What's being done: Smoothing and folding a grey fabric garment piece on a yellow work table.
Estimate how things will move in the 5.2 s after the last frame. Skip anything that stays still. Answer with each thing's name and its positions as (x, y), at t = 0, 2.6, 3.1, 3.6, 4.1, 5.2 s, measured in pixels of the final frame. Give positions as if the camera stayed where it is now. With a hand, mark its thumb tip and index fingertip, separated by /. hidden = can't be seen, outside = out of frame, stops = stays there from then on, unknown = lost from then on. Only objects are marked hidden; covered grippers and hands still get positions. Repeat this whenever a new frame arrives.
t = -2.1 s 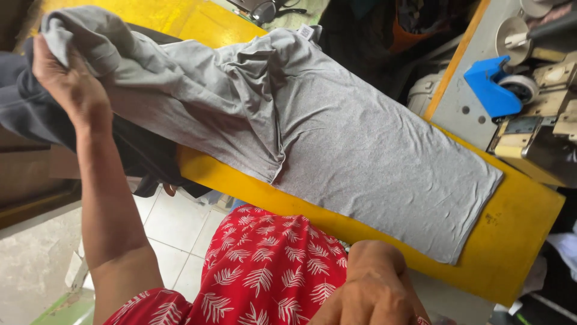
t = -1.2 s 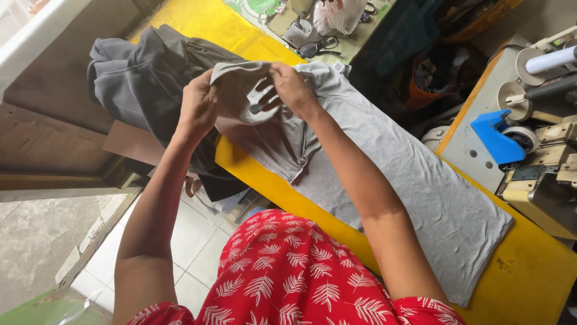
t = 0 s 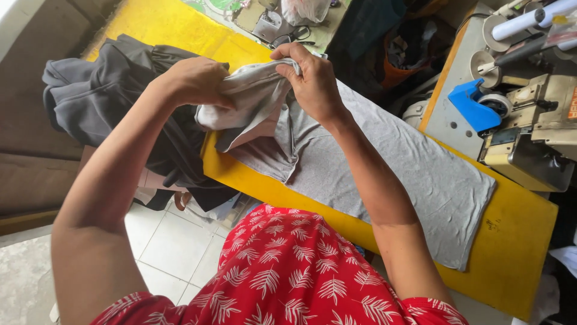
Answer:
light grey fabric trousers: (329, 149) (394, 151) (401, 151) (396, 155) (390, 147) (370, 148)
left hand: (232, 106)/(218, 92) (490, 122)/(500, 112) (509, 117)/(504, 108) (514, 174)/(514, 166) (446, 149)/(452, 137) (334, 108)/(334, 103)
right hand: (274, 67)/(275, 59) (473, 231)/(471, 231) (470, 233)/(470, 232) (494, 203)/(531, 192) (546, 157)/(552, 153) outside

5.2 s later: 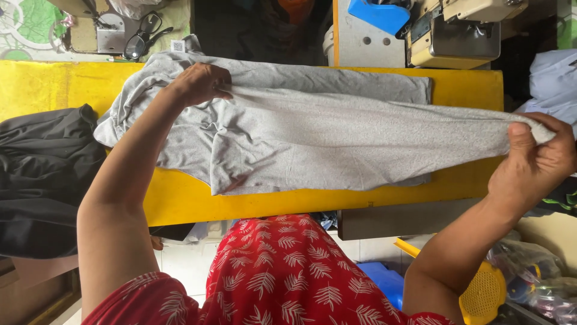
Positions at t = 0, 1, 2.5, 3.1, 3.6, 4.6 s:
light grey fabric trousers: (275, 131) (275, 132) (282, 117) (282, 120) (283, 116) (282, 129)
left hand: (230, 97)/(228, 90) (199, 92)/(200, 87) (228, 59)/(225, 58) (230, 60)/(226, 60) (264, 159)/(261, 151) (225, 181)/(229, 168)
right hand: (517, 119)/(527, 119) (516, 132)/(526, 128) (431, 96)/(434, 99) (429, 86)/(432, 89) (423, 144)/(432, 140) (454, 123)/(465, 107)

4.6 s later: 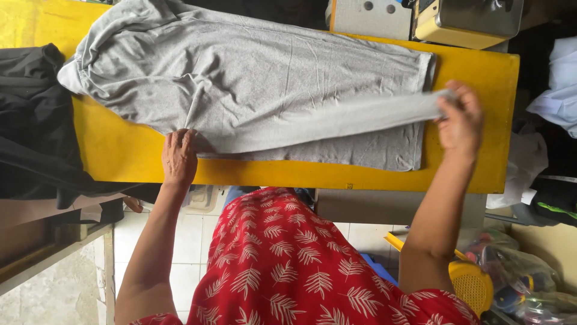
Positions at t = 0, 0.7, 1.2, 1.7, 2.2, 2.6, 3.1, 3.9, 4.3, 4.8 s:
light grey fabric trousers: (248, 90) (250, 90) (252, 88) (254, 90) (258, 88) (281, 106) (314, 111) (337, 92) (327, 97) (334, 99)
left hand: (187, 143)/(192, 130) (196, 151)/(197, 147) (192, 150)/(195, 147) (204, 150)/(211, 150) (193, 154)/(200, 150) (339, 70)/(343, 70) (428, 60)/(425, 58) (446, 58)/(442, 49) (433, 60)/(434, 60) (444, 59)/(440, 57)
right hand: (440, 102)/(455, 85) (416, 145)/(429, 136) (414, 157)/(425, 149) (414, 156)/(426, 149) (410, 157)/(421, 151) (410, 162)/(424, 159) (420, 165)/(428, 160) (432, 171)/(432, 176) (427, 170)/(427, 172) (430, 165)/(432, 169)

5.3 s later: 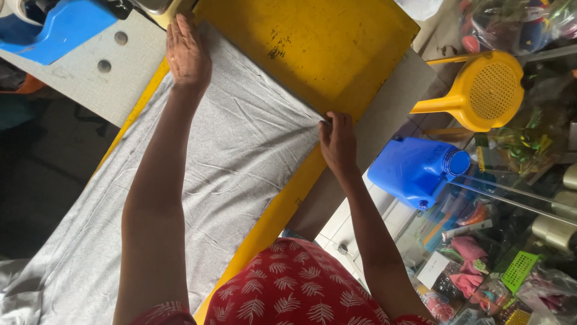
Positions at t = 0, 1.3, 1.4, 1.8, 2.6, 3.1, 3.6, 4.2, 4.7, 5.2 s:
light grey fabric trousers: (185, 199) (146, 230) (144, 239) (138, 246) (144, 217) (148, 215) (158, 213) (160, 210) (174, 204) (167, 208)
left hand: (207, 33)/(181, 14) (277, 226)/(269, 190) (273, 221)/(265, 189) (221, 192)/(218, 182) (175, 81)/(169, 82) (181, 63)/(180, 64) (159, 45)/(162, 53) (182, 44)/(174, 32) (192, 35)/(187, 30) (196, 48)/(185, 42)
right hand: (321, 123)/(328, 114) (282, 154)/(276, 138) (286, 155)/(280, 139) (280, 169)/(276, 152) (258, 150)/(267, 129) (256, 149)/(268, 125) (252, 149)/(281, 123) (254, 153)/(276, 125) (262, 141)/(281, 113) (262, 142)/(282, 115)

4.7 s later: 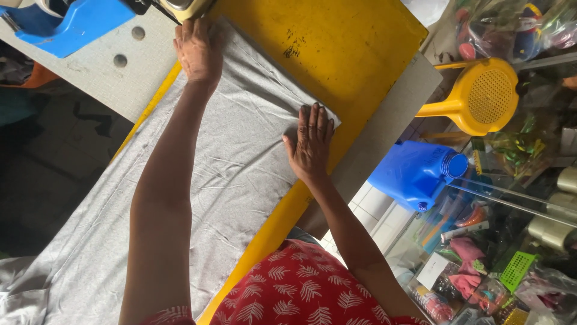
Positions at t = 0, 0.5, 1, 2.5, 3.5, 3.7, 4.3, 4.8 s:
light grey fabric trousers: (192, 197) (185, 201) (193, 205) (167, 234) (164, 239) (167, 234) (149, 232) (159, 246)
left hand: (215, 27)/(210, 21) (218, 40)/(207, 34) (291, 91)/(295, 82) (165, 136)/(148, 130) (169, 102)/(164, 107) (170, 94)/(169, 94) (240, 183)/(239, 158) (140, 151)/(141, 147)
right hand: (282, 135)/(302, 107) (282, 136)/(304, 109) (284, 137)/(306, 110) (250, 190)/(243, 174) (228, 219)/(225, 190) (228, 215)/(228, 185) (245, 195)/(249, 169) (252, 199)/(253, 171)

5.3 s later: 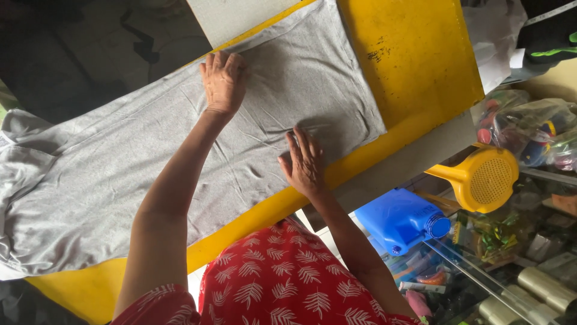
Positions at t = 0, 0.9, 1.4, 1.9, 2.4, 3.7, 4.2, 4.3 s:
light grey fabric trousers: (180, 158) (185, 151) (181, 157) (170, 164) (165, 161) (164, 170) (167, 180) (167, 180)
left hand: (246, 69)/(241, 68) (283, 119)/(285, 109) (217, 126)/(208, 91) (152, 106)/(143, 101) (153, 98)/(142, 98) (63, 157)/(53, 154) (57, 193)/(52, 189) (83, 206)/(76, 200)
right hand: (279, 156)/(288, 134) (276, 160)/(285, 131) (283, 153)/(289, 129) (246, 162)/(244, 139) (207, 201)/(191, 182) (209, 205)/(192, 185) (207, 209)/(190, 190) (207, 211)/(190, 193)

